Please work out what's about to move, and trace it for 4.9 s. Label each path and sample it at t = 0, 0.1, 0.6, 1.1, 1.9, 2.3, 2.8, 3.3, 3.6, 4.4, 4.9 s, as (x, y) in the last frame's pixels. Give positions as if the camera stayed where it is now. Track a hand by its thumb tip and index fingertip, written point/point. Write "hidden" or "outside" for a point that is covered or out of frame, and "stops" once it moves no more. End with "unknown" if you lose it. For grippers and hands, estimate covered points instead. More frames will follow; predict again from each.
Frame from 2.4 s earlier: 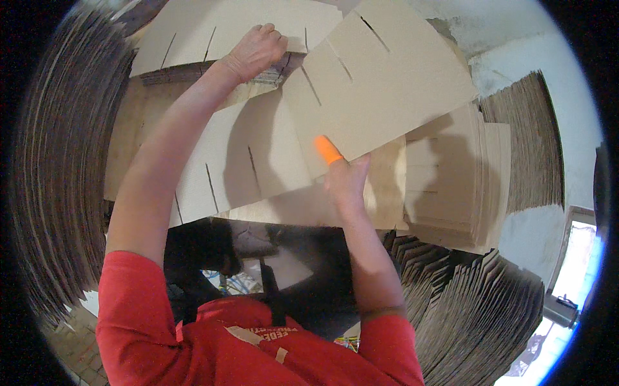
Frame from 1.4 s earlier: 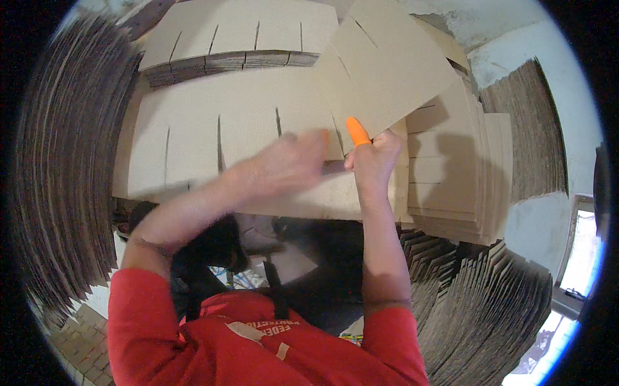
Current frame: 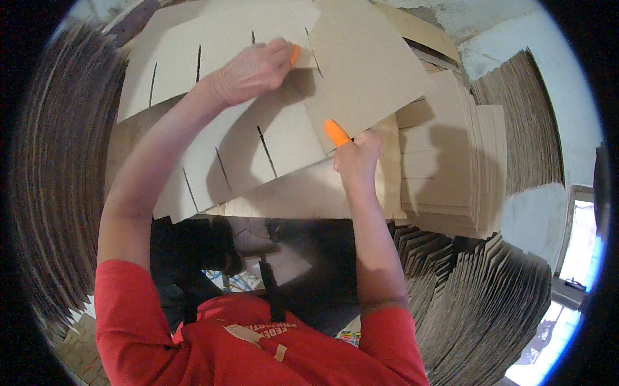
slotted brown cardboard sheet: (363, 68) (363, 67) (363, 67) (370, 69) (361, 68) (347, 82) (281, 27) (330, 127) (348, 134) (306, 79) hidden
long slotted cardboard strip: (247, 159) (249, 160) hidden hidden hidden (290, 217) (276, 264) (270, 216) (263, 217) (268, 224) (261, 230)
long slotted cardboard strip: (250, 143) (251, 144) hidden hidden hidden (292, 215) (282, 287) (257, 216) (256, 243) (212, 270) (212, 270)
long slotted cardboard strip: (218, 53) (220, 62) (240, 128) (261, 129) (265, 145) (277, 175) (238, 229) (234, 169) (243, 185) (202, 215) (202, 215)
long slotted cardboard strip: hidden hidden (221, 29) (220, 32) (229, 41) (239, 74) (218, 235) (182, 155) (159, 180) stops
slotted brown cardboard sheet: (435, 150) (435, 150) (435, 150) (435, 150) (435, 150) (435, 150) (435, 150) (435, 150) (434, 147) (435, 155) (388, 170)
left hand: (275, 75)/(289, 56) (275, 87)/(291, 66) (314, 177)/(316, 156) (246, 47)/(252, 34) (264, 56)/(276, 39) (262, 89)/(272, 70) (218, 93)/(231, 69) (197, 233)/(192, 194) (220, 218)/(209, 163) (234, 208)/(236, 199) (237, 213)/(239, 204)
right hand: (343, 136)/(336, 136) (344, 130)/(339, 131) (356, 121)/(361, 122) (357, 125)/(360, 124) (359, 130)/(356, 136) (348, 135)/(357, 126) (319, 107)/(316, 98) (311, 79)/(312, 73) (445, 166)/(470, 154) (493, 191)/(532, 150) (447, 205)/(495, 148)

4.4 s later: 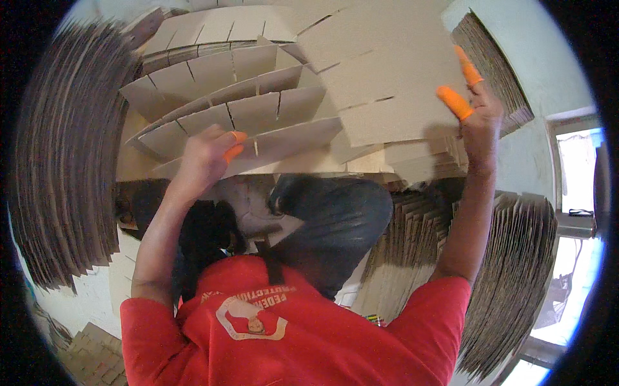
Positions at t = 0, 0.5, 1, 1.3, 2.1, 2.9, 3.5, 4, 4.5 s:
slotted brown cardboard sheet: (290, 63) hidden hidden hidden hidden hidden hidden (324, 81) (332, 97)
long slotted cardboard strip: (266, 148) (260, 151) (238, 153) (238, 153) (238, 153) (238, 153) (238, 153) (257, 147) (260, 145)
long slotted cardboard strip: (237, 116) (237, 116) (221, 119) (220, 121) (219, 120) (219, 120) (219, 120) (233, 118) (170, 138)
long slotted cardboard strip: (227, 95) (227, 95) (227, 95) (232, 90) (173, 99) (215, 93) (215, 93) (224, 92) (167, 109)
long slotted cardboard strip: (208, 75) (208, 75) (208, 75) (208, 75) (208, 75) (184, 79) (186, 79) (214, 70) (154, 89)
slotted brown cardboard sheet: (382, 72) (346, 78) (318, 79) (319, 80) (312, 78) (309, 79) (305, 81) (274, 90) (287, 108)
left hand: (237, 149)/(239, 139) (240, 151)/(242, 141) (226, 108)/(222, 90) (229, 102)/(226, 84) (232, 104)/(227, 97) (208, 73)/(209, 64) (209, 68)/(209, 64) (213, 66)/(214, 60) (152, 102)/(151, 77)
right hand: (439, 91)/(459, 53) (399, 98)/(416, 48) (377, 104)/(388, 56) (379, 103)/(391, 53) (367, 101)/(377, 51) (370, 98)/(378, 50) (367, 101)/(372, 51) (325, 146)/(301, 109) (428, 118)/(441, 108)

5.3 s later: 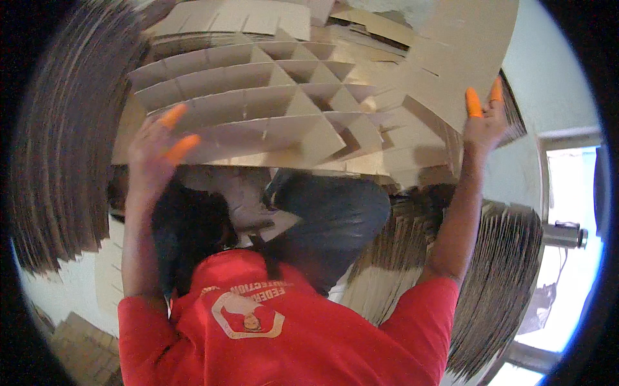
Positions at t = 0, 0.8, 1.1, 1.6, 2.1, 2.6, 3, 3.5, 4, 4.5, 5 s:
slotted brown cardboard sheet: (340, 96) hidden hidden hidden hidden hidden hidden (322, 75) (344, 96) (344, 96) hidden
long slotted cardboard strip: (261, 137) (244, 144) (239, 142) (238, 147) (219, 149) (219, 149) (219, 149) (239, 141) (254, 139) (254, 139) (216, 147)
long slotted cardboard strip: (247, 104) (247, 104) (247, 104) (247, 104) (247, 104) (247, 104) (247, 104) (227, 109) (173, 118) stops
long slotted cardboard strip: (232, 79) (232, 79) (232, 79) (232, 79) (207, 85) (206, 90) (198, 93) (222, 86) (193, 87) stops
long slotted cardboard strip: (222, 58) (222, 58) (222, 58) (222, 58) (222, 58) (222, 58) (184, 72) (214, 56) (142, 80) stops
slotted brown cardboard sheet: (300, 104) hidden hidden hidden hidden hidden hidden (279, 76) (306, 102) (306, 102) hidden
slotted brown cardboard sheet: (455, 53) (287, 74) (270, 73) (269, 76) (259, 78) (260, 75) (248, 85) (244, 98) (257, 108) stops
slotted brown cardboard sheet: (416, 140) (416, 140) (416, 140) (416, 140) (416, 140) (416, 140) (416, 140) (416, 140) (415, 122) (443, 54) (161, 91)
left hand: (190, 138)/(182, 109) (225, 140)/(223, 134) (223, 135)/(223, 128) (224, 138)/(226, 133) (194, 76)/(193, 63) (192, 79)/(195, 74) (184, 66)/(183, 62) (184, 61)/(186, 41) (145, 135)/(141, 115) (162, 145)/(152, 121) (190, 148)/(188, 138)
right hand: (467, 93)/(486, 79) (352, 74)/(351, 30) (330, 74)/(332, 25) (338, 86)/(344, 38) (328, 95)/(333, 48) (330, 95)/(333, 47) (305, 106)/(295, 66) (278, 117)/(280, 98) (433, 139)/(445, 130) (458, 76)/(483, 63) (292, 57)/outside

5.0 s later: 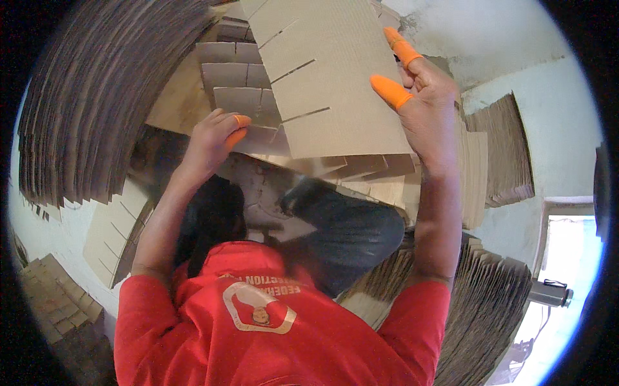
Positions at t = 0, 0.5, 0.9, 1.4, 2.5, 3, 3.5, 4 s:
long slotted cardboard strip: (261, 140) (262, 139) (264, 138) (267, 136) (265, 144) (263, 147) (265, 131) (306, 132)
long slotted cardboard strip: (247, 101) (247, 101) (247, 101) (247, 101) (247, 101) (246, 100) (254, 91) (300, 88)
long slotted cardboard strip: (235, 75) (235, 75) (235, 75) (235, 75) (235, 75) (228, 80) (228, 69) (277, 73)
long slotted cardboard strip: (228, 53) (228, 53) (228, 53) (228, 53) (228, 53) (218, 52) (219, 46) (269, 42)
slotted brown cardboard sheet: (318, 116) (318, 116) (318, 116) (318, 116) (318, 116) (317, 95) (319, 98) (325, 98)
slotted brown cardboard sheet: (329, 77) (310, 76) (284, 77) (229, 82) (259, 65) (268, 72) (273, 88) (286, 83)
left hand: (243, 133)/(246, 123) (247, 126)/(245, 121) (250, 125)/(250, 119) (252, 118)/(251, 114) (248, 128)/(253, 129) (264, 125)/(270, 131) (230, 128)/(229, 125) (249, 122)/(251, 79)
right hand: (376, 85)/(390, 36) (365, 75)/(375, 28) (343, 84)/(346, 38) (290, 94)/(286, 62) (298, 110)/(296, 96) (302, 124)/(292, 86) (304, 129)/(299, 114) (297, 150)/(309, 149)

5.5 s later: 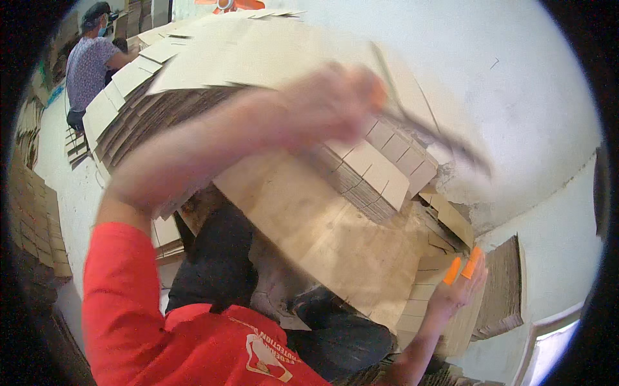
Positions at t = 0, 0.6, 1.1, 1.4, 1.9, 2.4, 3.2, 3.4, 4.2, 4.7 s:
cardboard divider grid: (358, 72) (187, 23) (176, 23) hidden hidden hidden hidden hidden hidden hidden
slotted brown cardboard sheet: (440, 299) (434, 296) (451, 288) (487, 251) (464, 226) (431, 245) (426, 238) (430, 238) (430, 234) (423, 235)
long slotted cardboard strip: (368, 164) (368, 164) (368, 164) (368, 164) (366, 158) (366, 162) (357, 172) (355, 174) (352, 179) (342, 207)
left hand: (349, 121)/(370, 103) (181, 46)/(182, 39) (186, 42)/(176, 43) (249, 39)/(235, 31) (365, 181)/(375, 165) (366, 184)/(368, 181) (371, 203)/(376, 197) (369, 205)/(374, 199) (361, 210)/(366, 207) (353, 246)/(361, 241)
right hand: (457, 260)/(473, 247) (442, 318)/(453, 312) (468, 304)/(476, 303) (461, 298)/(466, 292) (430, 268)/(430, 275) (415, 257)/(422, 257) (397, 255)/(408, 257) (402, 259)/(411, 259) (399, 252)/(407, 250) (400, 257)/(409, 251)

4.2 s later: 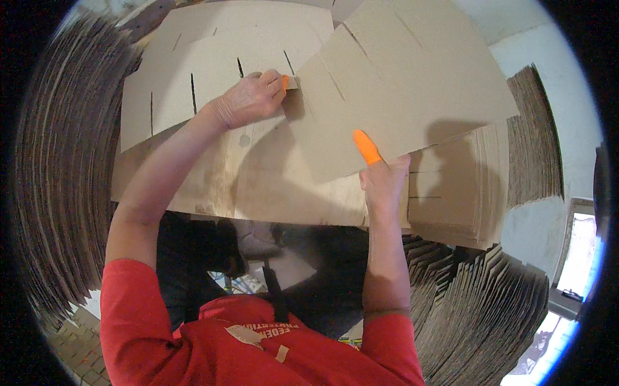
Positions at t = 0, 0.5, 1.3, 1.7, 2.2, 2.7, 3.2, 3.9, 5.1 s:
slotted brown cardboard sheet: (401, 87) (391, 89) (377, 84) (385, 82) (390, 83) (379, 93) (373, 90) (372, 90) (386, 96)
long slotted cardboard strip: (218, 77) (224, 129) (248, 157) (248, 156) (249, 192) (217, 195) (215, 208) (217, 207) hidden
long slotted cardboard strip: (232, 17) (232, 17) (230, 52) (227, 57) (232, 105) (261, 144) (253, 142) (254, 142) (273, 182)
long slotted cardboard strip: hidden hidden hidden hidden (237, 27) (236, 28) (236, 30) (235, 39) (243, 92)
left hand: (271, 101)/(275, 91) (283, 163)/(290, 151) (271, 60)/(271, 53) (271, 78)/(276, 68) (282, 155)/(295, 137) (224, 26)/(215, 19) (255, 49)/(255, 26) (259, 39)/(262, 38) (299, 129)/(310, 110)
right hand: (359, 140)/(373, 128) (366, 143)/(378, 126) (334, 139)/(340, 135) (354, 148)/(354, 134) (359, 139)/(362, 129) (348, 141)/(353, 144) (354, 149)/(351, 132) (350, 150)/(345, 134) (365, 138)/(369, 145)

